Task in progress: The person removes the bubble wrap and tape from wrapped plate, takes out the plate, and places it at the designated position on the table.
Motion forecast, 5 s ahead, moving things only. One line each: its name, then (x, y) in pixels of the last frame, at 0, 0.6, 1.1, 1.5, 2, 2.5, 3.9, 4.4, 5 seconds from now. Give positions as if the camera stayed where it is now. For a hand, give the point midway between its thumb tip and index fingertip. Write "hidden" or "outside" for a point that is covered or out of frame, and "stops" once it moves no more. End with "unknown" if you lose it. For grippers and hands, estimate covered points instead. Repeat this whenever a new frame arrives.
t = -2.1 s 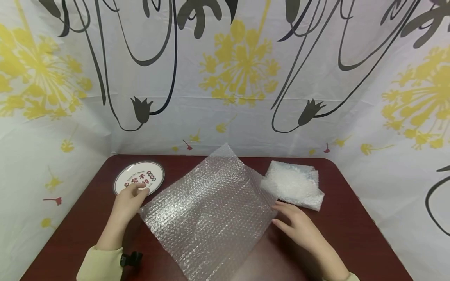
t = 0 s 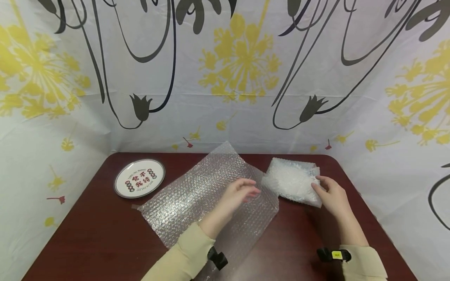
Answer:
left hand: (260, 185) (278, 190) (292, 197) (292, 197) (294, 199) (294, 199) (289, 194) (290, 193) (293, 192)
right hand: (319, 180) (325, 177) (330, 178) (330, 178) (326, 178) (324, 179) (322, 185) (324, 187) (332, 188)

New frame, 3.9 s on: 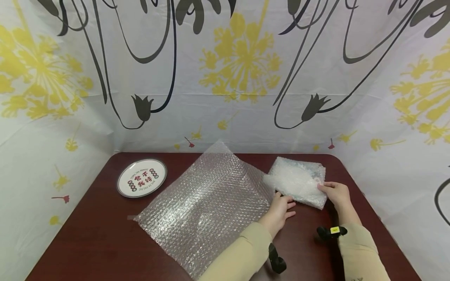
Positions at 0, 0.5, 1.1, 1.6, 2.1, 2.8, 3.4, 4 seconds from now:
white plate with teal lettered rim: (297, 181) (299, 181) (304, 182) (310, 180) (314, 176) (320, 171) (311, 171) (297, 173)
whitish bubble wrap with tape: (297, 182) (299, 182) (304, 183) (310, 181) (314, 178) (320, 173) (311, 173) (297, 174)
left hand: (290, 195) (291, 193) (294, 192) (298, 189) (301, 186) (305, 182) (296, 181) (281, 182)
right hand: (325, 185) (327, 187) (334, 188) (342, 188) (347, 183) (352, 179) (342, 180) (329, 187)

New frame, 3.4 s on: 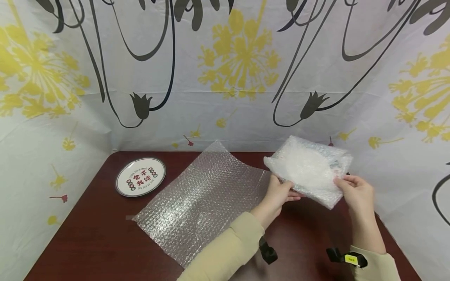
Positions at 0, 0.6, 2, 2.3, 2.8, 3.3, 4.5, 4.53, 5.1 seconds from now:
white plate with teal lettered rim: (310, 169) (296, 171) (262, 181) (254, 184) (243, 190) (237, 195) (235, 199) stops
whitish bubble wrap with tape: (310, 171) (296, 172) (263, 183) (255, 186) (244, 193) (237, 197) (236, 201) stops
left hand: (295, 180) (280, 180) (245, 188) (237, 191) (227, 196) (220, 200) (219, 205) stops
right hand: (341, 178) (328, 185) (291, 199) (282, 201) (271, 207) (264, 211) (261, 215) stops

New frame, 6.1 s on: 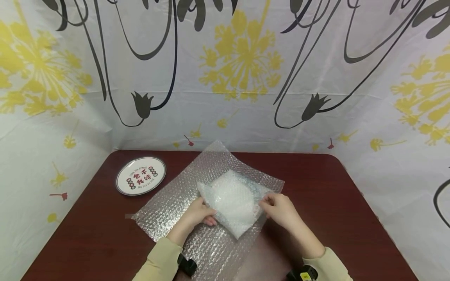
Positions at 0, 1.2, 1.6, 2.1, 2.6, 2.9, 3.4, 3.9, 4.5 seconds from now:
right hand: (265, 205) (230, 203) (226, 203) (225, 202) (223, 201) (223, 201) (224, 201) (224, 201) (227, 196)

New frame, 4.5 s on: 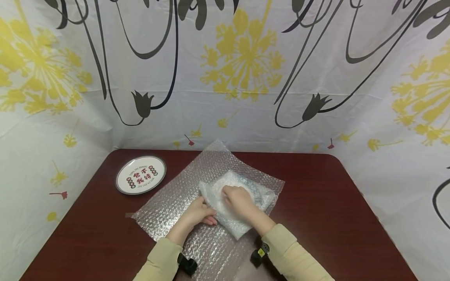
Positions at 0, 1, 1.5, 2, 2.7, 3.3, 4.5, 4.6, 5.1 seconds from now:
left hand: (219, 207) (219, 207) (218, 207) (218, 207) (218, 206) (219, 206) (202, 189) stops
right hand: (227, 196) (234, 195) (245, 191) (258, 186) (267, 181) (267, 178) (267, 187) stops

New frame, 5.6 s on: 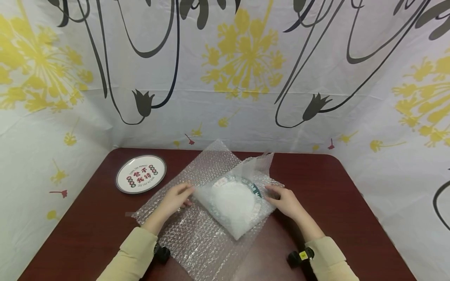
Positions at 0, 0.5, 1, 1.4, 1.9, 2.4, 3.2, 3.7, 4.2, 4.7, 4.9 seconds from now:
whitish bubble wrap with tape: (236, 199) (235, 200) (235, 210) (235, 214) (235, 214) (234, 213) (233, 208) stops
left hand: (198, 188) (194, 196) (194, 205) (196, 207) (197, 206) (196, 203) (196, 199) (196, 200) (196, 201) stops
right hand: (269, 193) (274, 197) (277, 204) (279, 209) stops

